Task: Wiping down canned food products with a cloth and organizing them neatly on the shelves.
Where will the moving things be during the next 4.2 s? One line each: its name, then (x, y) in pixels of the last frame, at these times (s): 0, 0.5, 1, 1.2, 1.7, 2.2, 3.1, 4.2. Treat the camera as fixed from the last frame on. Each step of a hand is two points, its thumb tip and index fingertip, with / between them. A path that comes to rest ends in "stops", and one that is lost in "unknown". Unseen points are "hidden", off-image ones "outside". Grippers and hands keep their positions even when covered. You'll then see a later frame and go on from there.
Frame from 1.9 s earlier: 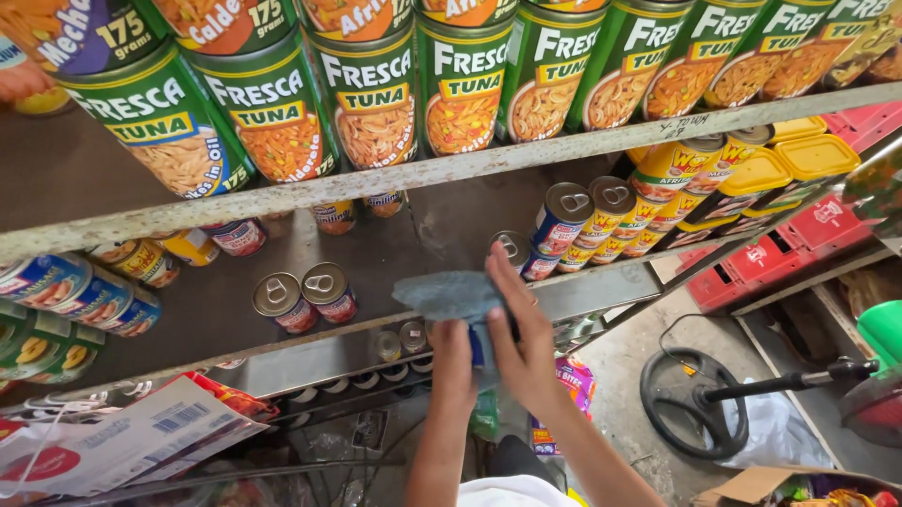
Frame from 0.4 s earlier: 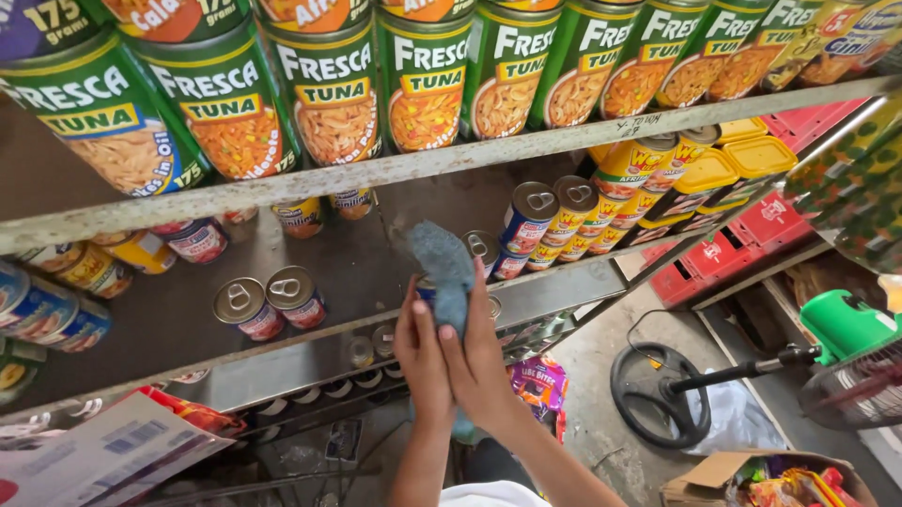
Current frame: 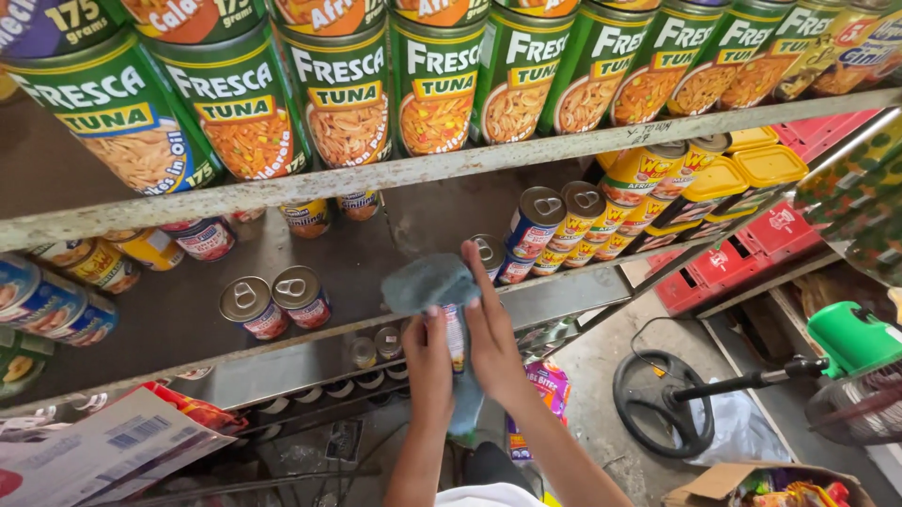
blue-gray cloth: (434, 286) (396, 305) (470, 392) (455, 384) (422, 308) (450, 357) (464, 380) (477, 404)
blue corned beef can: (451, 335) (446, 333) (440, 331) (420, 321) (422, 341) (429, 313) (459, 325) (474, 339)
left hand: (435, 311)/(444, 303) (390, 314)/(407, 300) (453, 313)/(437, 292) (412, 301)/(415, 296) (397, 301)/(419, 287) (396, 295)/(431, 290) (438, 304)/(452, 298) (466, 319)/(473, 298)
right hand: (472, 299)/(471, 248) (436, 340)/(442, 284) (465, 288)/(443, 258) (457, 307)/(445, 278) (443, 327)/(423, 286) (451, 312)/(463, 257) (500, 292)/(482, 271) (517, 289)/(483, 270)

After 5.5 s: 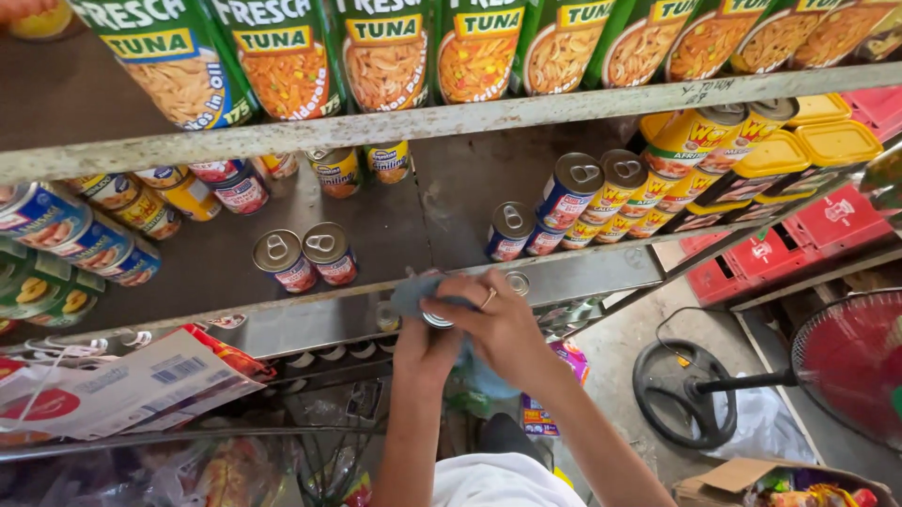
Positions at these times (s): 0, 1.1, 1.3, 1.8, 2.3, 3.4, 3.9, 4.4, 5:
blue-gray cloth: (472, 359) (494, 362) (487, 312) (521, 328) (478, 297) (485, 322) (502, 296) (479, 251) (512, 331)
blue corned beef can: (438, 313) (461, 299) (469, 302) (450, 288) (461, 308) (475, 312) (485, 304) (465, 295) (487, 264)
left hand: (411, 284)/(432, 278) (435, 279)/(463, 273) (439, 277)/(464, 272) (473, 306)/(456, 267) (496, 322)/(479, 274) (506, 323)/(501, 279) (486, 282)/(482, 265) (413, 273)/(450, 267) (483, 269)/(472, 240)
right hand: (464, 331)/(428, 304) (515, 323)/(486, 298) (502, 320)/(463, 298) (565, 280)/(583, 264) (471, 331)/(482, 268) (488, 319)/(488, 297) (504, 284)/(513, 263) (503, 283)/(493, 258) (496, 311)/(514, 271)

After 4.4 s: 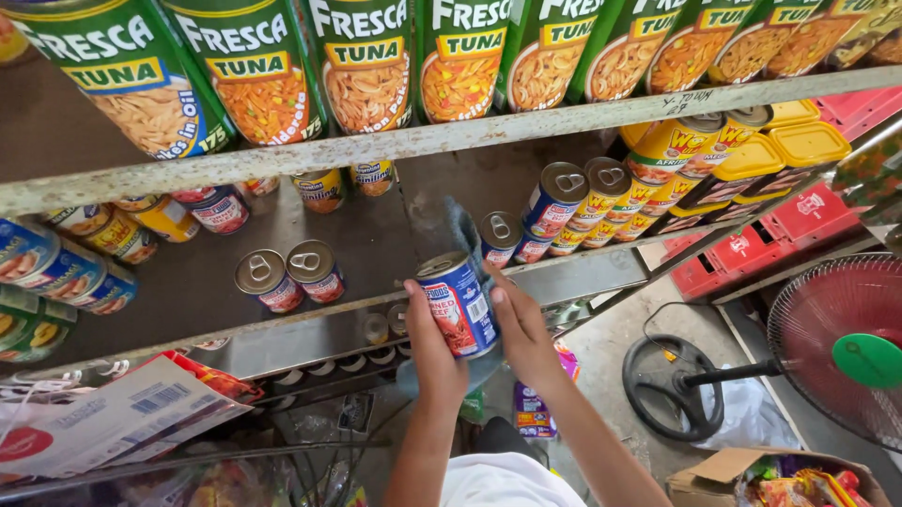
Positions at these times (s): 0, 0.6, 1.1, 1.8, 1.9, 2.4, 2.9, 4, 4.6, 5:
blue-gray cloth: (471, 261) (507, 341) (527, 359) (543, 332) (544, 336) (547, 334) (547, 333) (490, 359) (376, 323) (316, 272)
blue corned beef can: (458, 306) (479, 274) (515, 225) (525, 209) (524, 207) (521, 210) (520, 210) (517, 203) stops
blue corned beef can: (316, 272) (316, 272) (316, 272) (316, 272) (316, 272) (316, 272) (316, 272) (316, 272) (316, 272) (330, 289)
left hand: (405, 286)/(442, 277) (475, 279)/(463, 250) (526, 253)/(492, 209) (533, 235)/(501, 188) (528, 243)/(498, 195) (523, 248)/(495, 204) (523, 247)/(495, 204) (502, 345)/(485, 300) (330, 328)/(312, 316) (306, 325)/(301, 318)
right hand: (496, 293)/(485, 267) (490, 321)/(507, 280) (530, 303)/(535, 254) (537, 298)/(541, 234) (538, 297)/(542, 232) (538, 295)/(545, 230) (538, 297)/(544, 231) (513, 281)/(504, 306) (390, 283)/(387, 262) (298, 292)/(298, 231)

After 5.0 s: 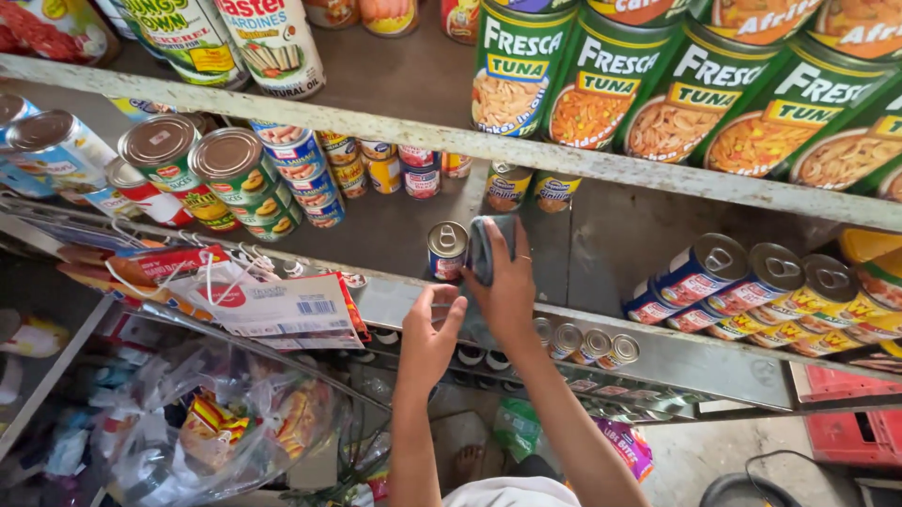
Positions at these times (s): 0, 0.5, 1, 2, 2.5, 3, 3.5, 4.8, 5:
blue-gray cloth: (486, 261) (540, 296) (619, 357) (593, 323) (579, 328) (592, 365) (637, 359) (559, 354) (569, 355)
blue corned beef can: (497, 280) (509, 308) (579, 364) (552, 346) (544, 353) (554, 349) (559, 332) (550, 316) (555, 322)
left hand: (463, 301)/(457, 293) (505, 321)/(487, 280) (597, 372)/(596, 336) (585, 371)/(575, 340) (576, 377)/(568, 339) (592, 377)/(584, 331) (564, 341)/(566, 319) (520, 303)/(561, 308) (524, 299)/(566, 316)
right hand: (463, 271)/(489, 221) (512, 319)/(544, 273) (600, 340)/(624, 327) (570, 334)/(601, 303) (580, 347)/(584, 298) (604, 362)/(613, 318) (668, 338)/(705, 305) (567, 360)/(556, 343) (549, 365)/(562, 357)

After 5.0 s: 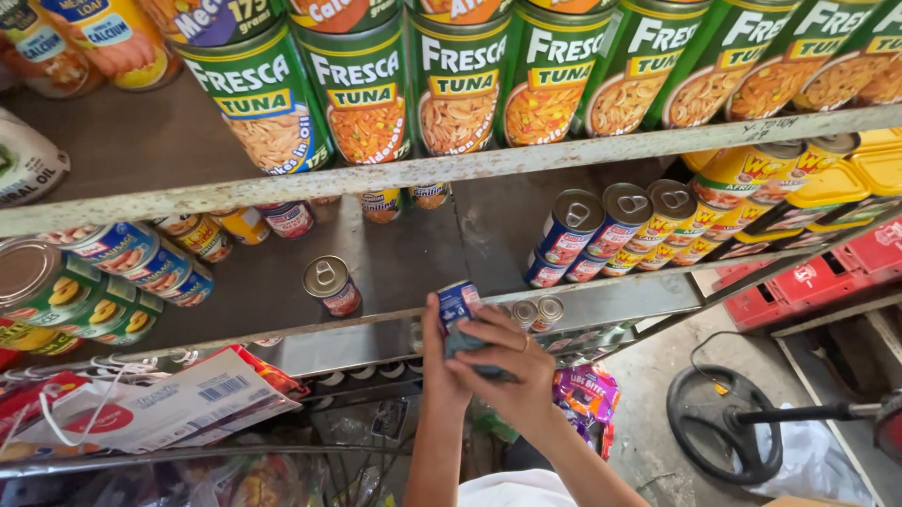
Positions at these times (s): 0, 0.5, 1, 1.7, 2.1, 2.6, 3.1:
blue-gray cloth: (469, 348) (491, 330) (482, 310) (485, 312) (488, 308) (507, 318) (498, 293)
blue corned beef can: (459, 313) (463, 333) (467, 332) (468, 320) (462, 291) (472, 324) (471, 331)
left hand: (422, 302)/(466, 304) (442, 306)/(469, 299) (451, 310)/(475, 308) (438, 299)/(463, 298) (432, 290)/(462, 285) (435, 305)/(473, 286) (490, 311)/(475, 294)
right hand: (456, 365)/(462, 353) (479, 331)/(485, 298) (487, 319)/(487, 299) (492, 312)/(492, 291) (495, 341)/(485, 298) (512, 346)/(529, 280) (509, 305)/(504, 261)

